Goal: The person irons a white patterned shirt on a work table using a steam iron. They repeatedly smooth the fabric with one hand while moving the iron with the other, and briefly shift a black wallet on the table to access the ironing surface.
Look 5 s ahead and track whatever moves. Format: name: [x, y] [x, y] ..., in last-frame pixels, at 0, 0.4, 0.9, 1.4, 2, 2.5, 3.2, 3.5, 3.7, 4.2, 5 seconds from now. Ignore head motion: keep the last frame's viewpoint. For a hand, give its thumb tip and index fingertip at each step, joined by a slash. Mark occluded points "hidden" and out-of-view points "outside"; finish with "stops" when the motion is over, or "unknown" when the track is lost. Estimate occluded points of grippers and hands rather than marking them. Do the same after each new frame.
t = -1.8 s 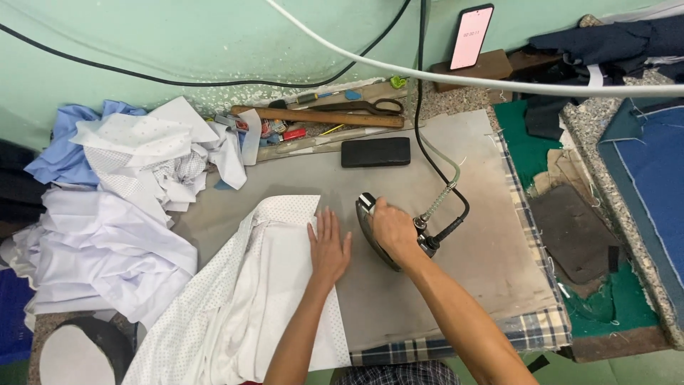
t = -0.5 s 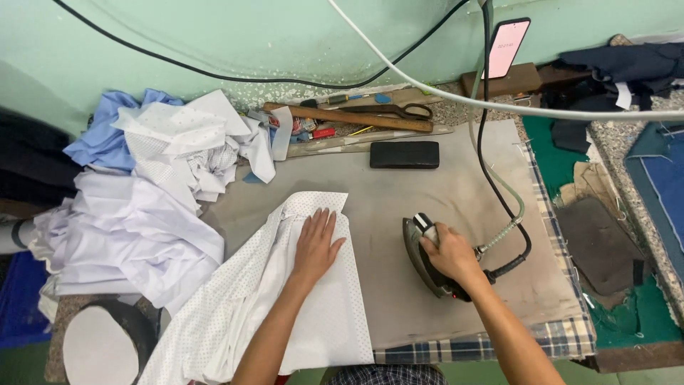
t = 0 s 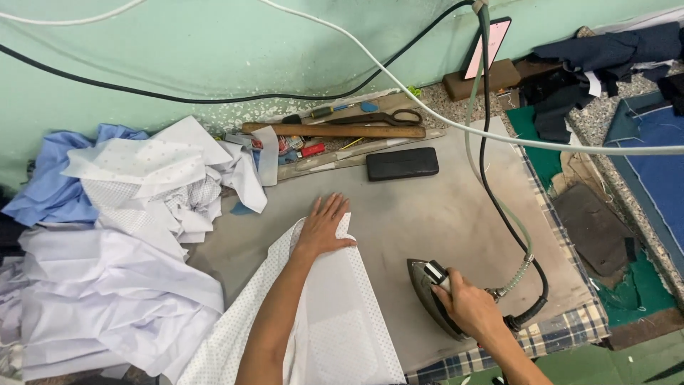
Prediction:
steam iron: [444, 299] [390, 279] [372, 267] [368, 266] [364, 265] [369, 267] [363, 264] [365, 270] [376, 292] [408, 329] [368, 263]
left hand: [357, 243]/[348, 200] [355, 236]/[346, 196] [353, 238]/[347, 193] [353, 236]/[347, 194] [355, 238]/[352, 192] [355, 236]/[352, 191] [351, 217]/[355, 191] [352, 224]/[354, 189] [353, 229]/[355, 188] [354, 230]/[355, 187] [349, 212]/[351, 185]
right hand: [436, 287]/[449, 277] [389, 278]/[402, 264] [366, 276]/[386, 265] [366, 272]/[386, 265] [360, 272]/[380, 265] [363, 275]/[384, 270] [357, 276]/[379, 268] [357, 284]/[379, 272] [367, 308]/[386, 292] [401, 357]/[416, 330] [362, 278]/[384, 267]

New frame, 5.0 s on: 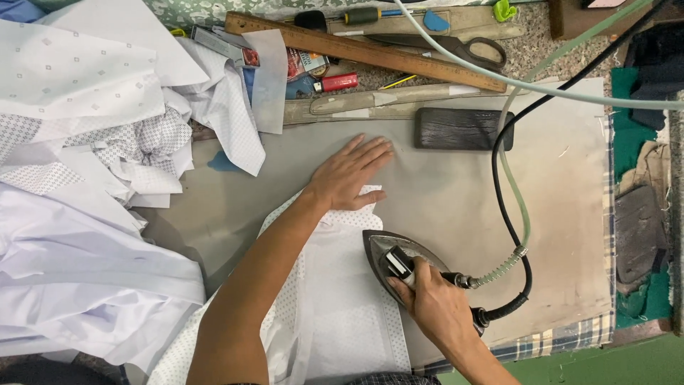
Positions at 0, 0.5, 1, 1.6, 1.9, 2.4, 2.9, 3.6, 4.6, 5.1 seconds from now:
steam iron: [405, 269] [412, 270] [397, 268] [406, 270] [485, 269] [554, 255] stops
black wallet: [464, 129] [464, 129] [464, 129] [464, 129] [464, 129] [464, 129] [464, 128] [414, 255] [394, 251] [394, 252]
left hand: [386, 195]/[392, 153] [386, 194]/[392, 151] [386, 197]/[393, 151] [386, 203]/[392, 151] [385, 209]/[392, 152] [381, 218]/[393, 155] stops
right hand: [393, 283]/[419, 271] [400, 284]/[426, 272] [382, 281]/[409, 266] [393, 280]/[422, 274] [490, 267]/[511, 265] [527, 290]/[585, 255] [460, 149]/[446, 107] [421, 276]/[405, 238] [397, 270]/[381, 237] [395, 274]/[382, 238]

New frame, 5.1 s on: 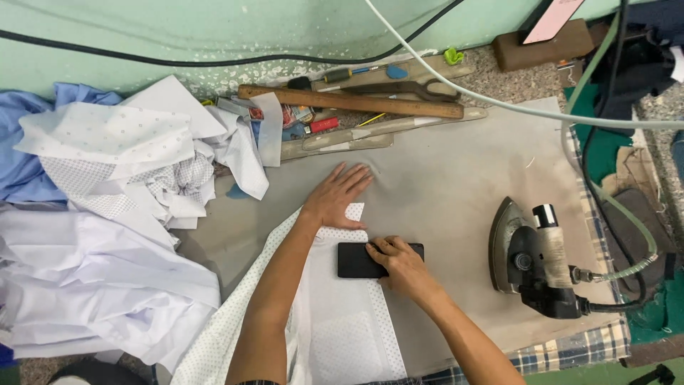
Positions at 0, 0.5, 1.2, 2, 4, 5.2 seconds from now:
white patterned shirt: [302, 308] [302, 308] [302, 308] [302, 308] outside [278, 173]
black wallet: [379, 260] [379, 260] [380, 261] [380, 261] [420, 217] [406, 298]
right hand: [384, 282]/[368, 248] [382, 281]/[368, 248] [383, 282]/[367, 248] [383, 282]/[367, 247] [398, 233]/[407, 197] [391, 315]/[397, 281]

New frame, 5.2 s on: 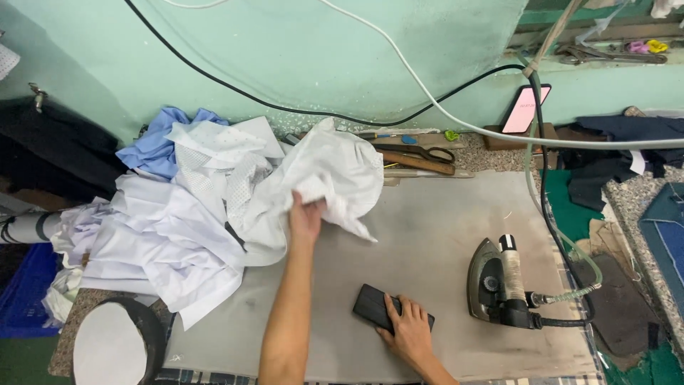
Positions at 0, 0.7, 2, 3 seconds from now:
white patterned shirt: [312, 187] [313, 230] [343, 219] [335, 232]
black wallet: [392, 311] [352, 337] [333, 323] [409, 257]
left hand: [294, 193]/[304, 184] [295, 341]/[295, 356] [279, 300]/[284, 296] [317, 346]/[302, 328]
right hand: [377, 328]/[387, 295] [328, 295]/[325, 280] [347, 330]/[358, 288] [457, 298]/[479, 270]

